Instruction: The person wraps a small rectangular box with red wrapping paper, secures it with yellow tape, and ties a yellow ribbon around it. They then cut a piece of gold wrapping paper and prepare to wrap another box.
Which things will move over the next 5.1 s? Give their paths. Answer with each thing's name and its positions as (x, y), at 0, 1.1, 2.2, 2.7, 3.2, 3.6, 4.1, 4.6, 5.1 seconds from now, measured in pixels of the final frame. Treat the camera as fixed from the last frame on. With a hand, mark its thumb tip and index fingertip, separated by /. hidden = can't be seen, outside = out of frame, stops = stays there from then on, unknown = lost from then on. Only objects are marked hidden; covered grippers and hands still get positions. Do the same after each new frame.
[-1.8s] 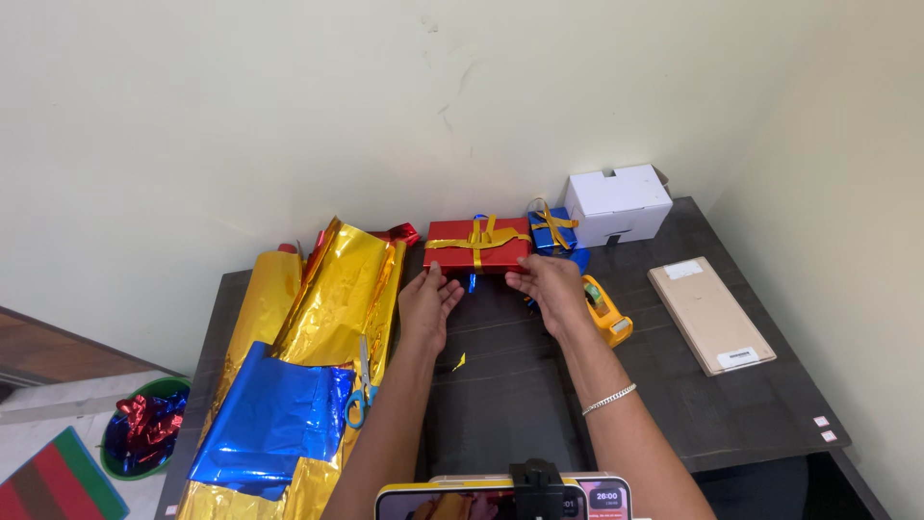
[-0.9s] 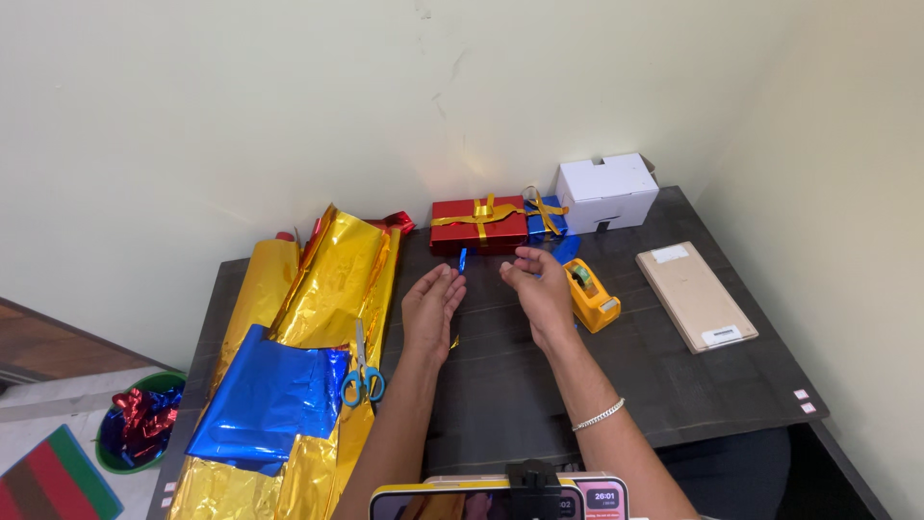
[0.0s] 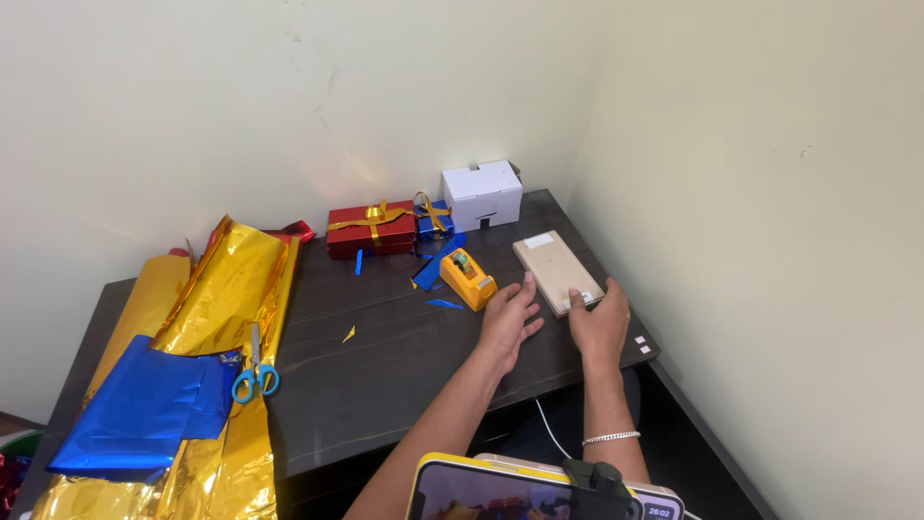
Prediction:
flat beige box: (557, 272) (505, 245) (352, 302) (358, 315) (366, 316) (369, 315) stops
left hand: (529, 276)/(519, 287) (498, 298)/(481, 266) (358, 311)/(385, 309) (362, 327)/(368, 325) (370, 338)/(357, 328) (370, 342)/(351, 328) (363, 338)/(349, 328) (367, 341)/(352, 331) (368, 343)/(353, 331)
right hand: (573, 290)/(612, 278) (518, 277)/(547, 252) (363, 359)/(366, 321) (372, 368)/(366, 334) (378, 372)/(374, 337) (384, 369)/(380, 339) (397, 354)/(392, 329) (448, 309)/(488, 277) (467, 296)/(506, 267)

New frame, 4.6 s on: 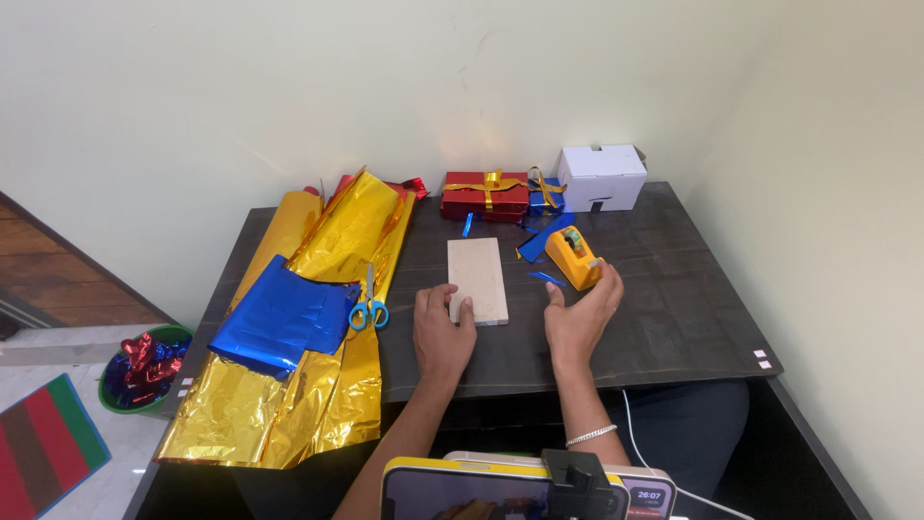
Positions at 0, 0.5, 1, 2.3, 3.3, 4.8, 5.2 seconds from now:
yellow tape dispenser: (573, 257) (577, 259) (618, 270) stops
blue foil sheet: (282, 316) (282, 316) (282, 316) (290, 320) (278, 314) (299, 308) (332, 309)
long gold foil sheet: (277, 250) (277, 250) (277, 250) (277, 250) (277, 250) (267, 272) (298, 296)
left hand: (467, 302)/(454, 290) (468, 304)/(453, 289) (481, 306)/(464, 293) (339, 266)/(315, 259) (392, 255)/(373, 238) (271, 304)/(221, 305) (310, 311)/(292, 298)
right hand: (551, 287)/(601, 261) (569, 277)/(618, 256) (601, 288)/(653, 272) (407, 324)/(407, 311) (427, 316)/(432, 293) (417, 323)/(419, 301) (395, 336)/(398, 315)

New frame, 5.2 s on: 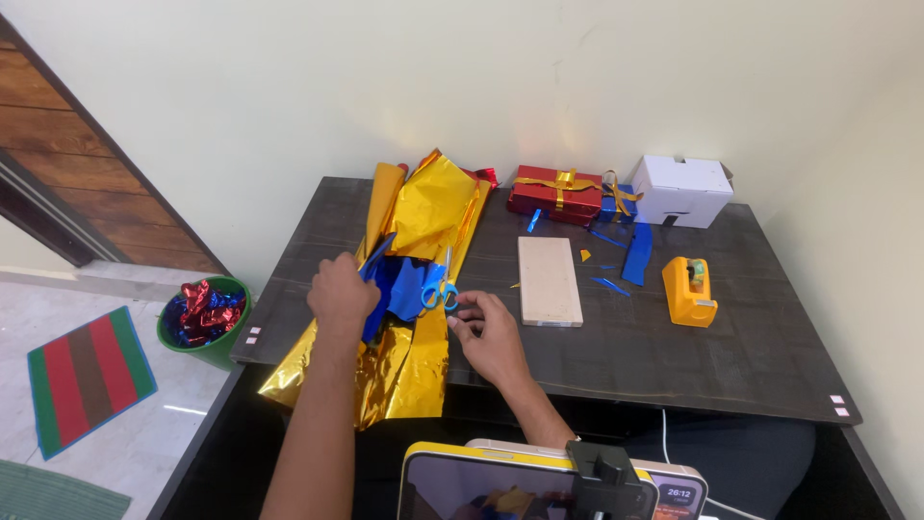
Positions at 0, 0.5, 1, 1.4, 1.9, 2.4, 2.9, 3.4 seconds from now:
blue foil sheet: (393, 285) (360, 273) (347, 266) (327, 247) (341, 243) (353, 242) (369, 248) (382, 273)
red wrapping paper roll: hidden hidden hidden (332, 317) (368, 260) (398, 276) (475, 267) (461, 299)
long gold foil sheet: (364, 267) (339, 253) (339, 244) (335, 266) (352, 268) (364, 267) (349, 286) (334, 277)
crumpled gold foil sheet: (430, 248) (418, 268) stops
left hand: (370, 284)/(354, 268) (329, 268)/(292, 243) (361, 295)/(339, 267) (321, 278)/(296, 254) (345, 278)/(336, 263) (349, 274)/(344, 264) (377, 277)/(357, 264) (416, 306)/(384, 290)
right hand: (452, 320)/(457, 300) (428, 332)/(433, 308) (434, 328)/(442, 308) (430, 326)/(438, 305) (373, 317)/(390, 294) (378, 309)/(388, 291) (469, 301)/(475, 283) (465, 322)/(484, 289)

